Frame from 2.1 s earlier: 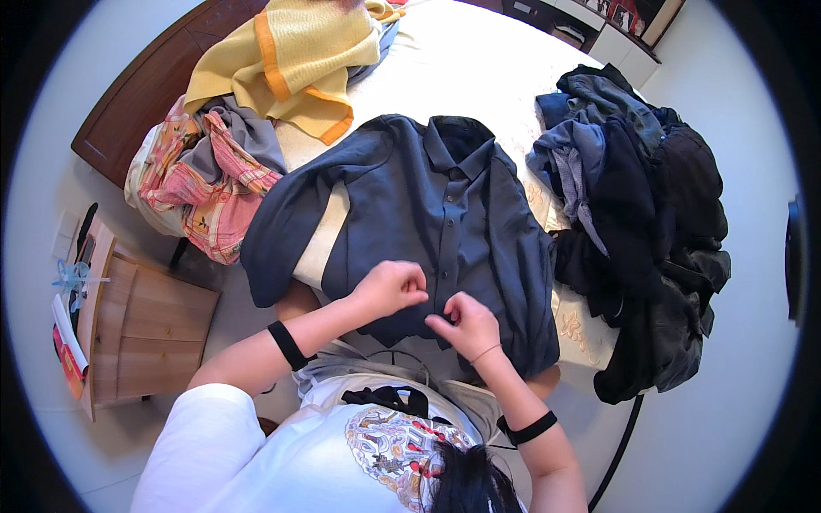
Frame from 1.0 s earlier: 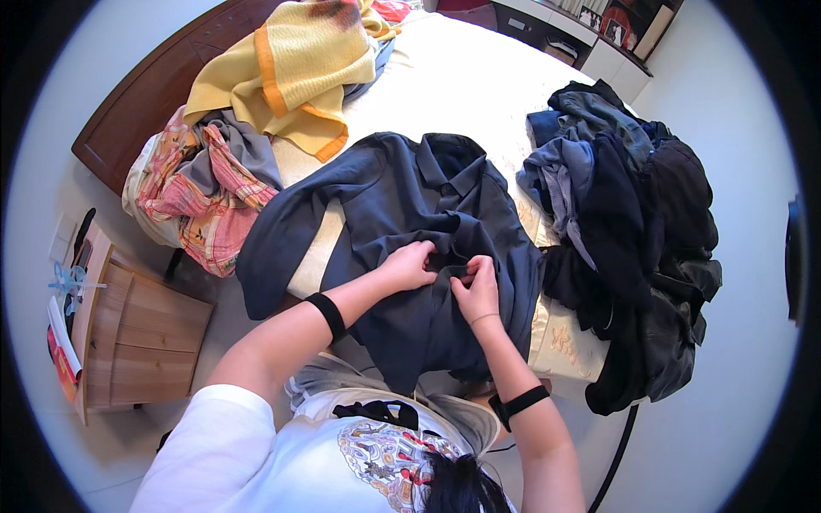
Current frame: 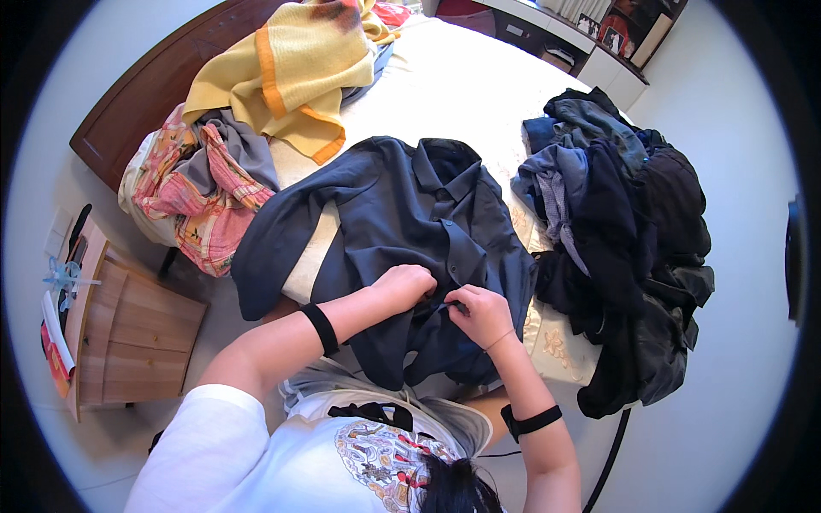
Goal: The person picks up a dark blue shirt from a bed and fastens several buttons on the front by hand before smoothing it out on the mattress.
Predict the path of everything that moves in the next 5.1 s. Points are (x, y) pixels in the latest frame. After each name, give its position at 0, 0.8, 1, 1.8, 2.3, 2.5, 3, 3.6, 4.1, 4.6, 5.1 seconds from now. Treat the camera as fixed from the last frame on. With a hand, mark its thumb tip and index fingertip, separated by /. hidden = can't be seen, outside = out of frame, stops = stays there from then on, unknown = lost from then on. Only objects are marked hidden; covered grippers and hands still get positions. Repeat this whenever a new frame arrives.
left hand: (424, 296)/(426, 293) (431, 293)/(435, 290) (429, 291)/(433, 288) (428, 303)/(433, 297) (428, 308)/(433, 293) (425, 311)/(430, 292) (421, 303)/(425, 288) (417, 303)/(414, 285) (398, 322)/(399, 310) (439, 218)/(451, 203) (378, 254)/(410, 241)
right hand: (452, 309)/(450, 302) (444, 304)/(442, 297) (447, 304)/(445, 296) (439, 306)/(442, 300) (436, 305)/(439, 295) (435, 306)/(437, 295) (433, 304)/(433, 297) (422, 311)/(417, 303) (436, 333)/(438, 317) (465, 243)/(473, 212) (478, 300)/(462, 282)

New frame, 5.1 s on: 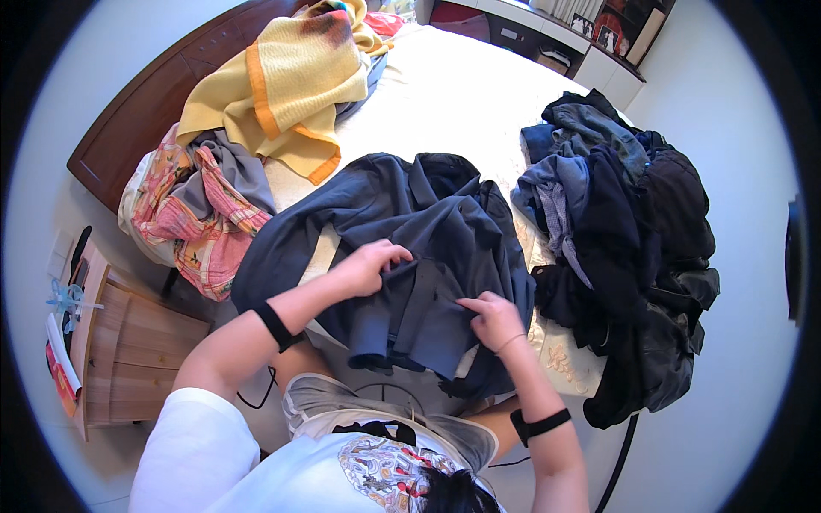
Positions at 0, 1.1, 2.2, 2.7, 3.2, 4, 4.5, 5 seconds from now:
left hand: (376, 276)/(408, 261) (410, 265)/(408, 263) (432, 303)/(436, 297) (431, 304)/(435, 298) (432, 311)/(436, 304) (430, 319)/(432, 312) (426, 324)/(427, 316) (425, 320)/(423, 306)
right hand: (479, 318)/(462, 301) (458, 294)/(456, 279) (456, 311)/(453, 302) (461, 316)/(458, 307) (455, 318)/(449, 310) (441, 320)/(444, 314) stops

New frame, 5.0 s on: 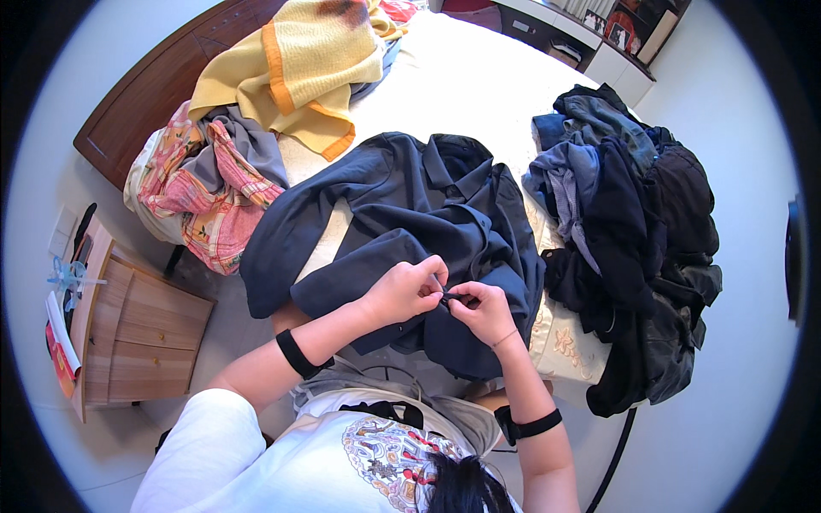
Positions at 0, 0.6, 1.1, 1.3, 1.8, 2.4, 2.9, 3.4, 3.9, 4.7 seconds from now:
left hand: (439, 296)/(438, 281) (432, 279)/(429, 266) (441, 283)/(440, 272) (443, 289)/(441, 276) (398, 316)/(406, 305) (409, 331)/(412, 325) (420, 317)/(423, 312) (422, 305)/(426, 301) (427, 306)/(426, 302) (423, 307)/(428, 293)
right hand: (450, 303)/(451, 295) (448, 307)/(453, 294) (448, 309)/(456, 289) (449, 307)/(458, 289) (424, 333)/(411, 318) (430, 336)/(429, 332) (432, 320)/(435, 314) (432, 309)/(434, 300) (431, 311)/(432, 302) (435, 314)/(427, 307)

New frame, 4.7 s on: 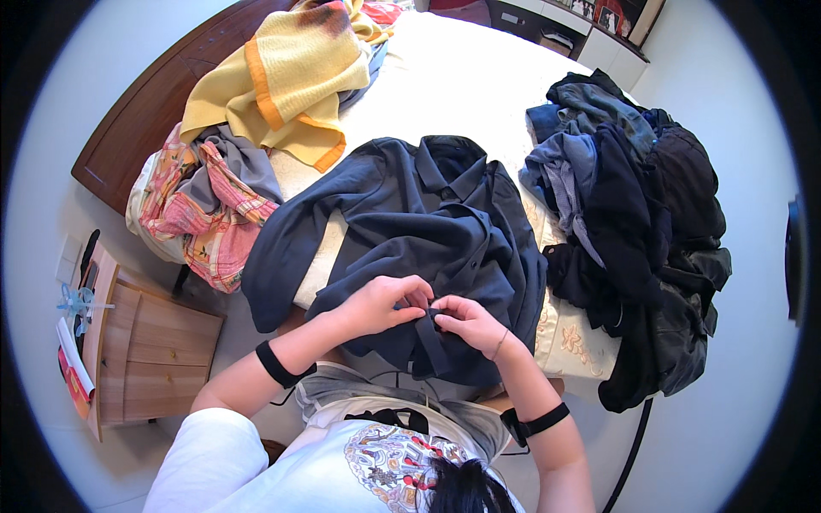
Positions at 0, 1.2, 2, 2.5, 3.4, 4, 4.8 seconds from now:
dark blue button-up shirt: (418, 246) (430, 266) (422, 267) (422, 282) (422, 233) (406, 245) (408, 243)
left hand: (421, 315)/(425, 301) (331, 176)/(316, 125) (362, 192)/(365, 180) (361, 220)/(367, 200) (379, 307)/(385, 254) (373, 254)/(405, 271) (407, 282)/(410, 265)
right hand: (434, 320)/(427, 314) (534, 212)/(555, 177) (519, 237)/(522, 228) (494, 252)/(499, 232) (532, 343)/(552, 303) (458, 335)/(449, 312) (523, 287)/(524, 265)

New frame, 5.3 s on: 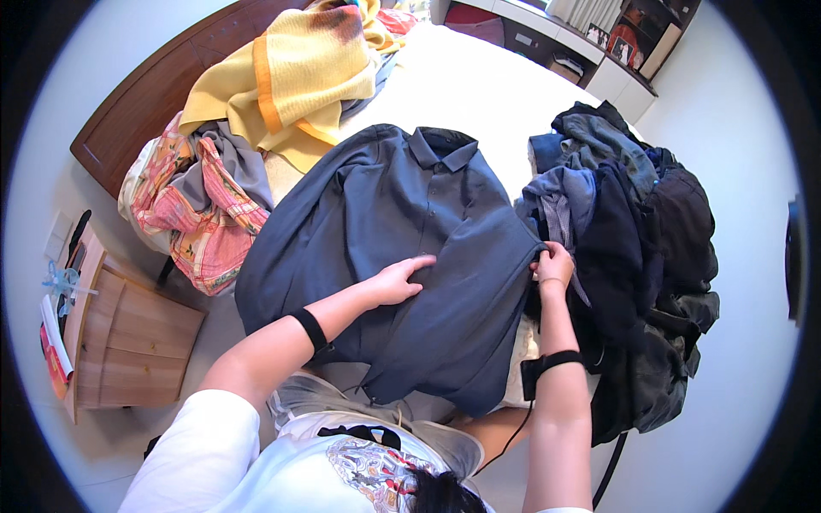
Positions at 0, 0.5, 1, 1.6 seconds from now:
left hand: (422, 285)/(429, 249) (428, 290)/(433, 265) (424, 292)/(437, 273) (409, 306)/(431, 271)
right hand: (539, 252)/(539, 243) (488, 380)/(515, 345) (486, 389)/(500, 393) (468, 347)/(484, 313)

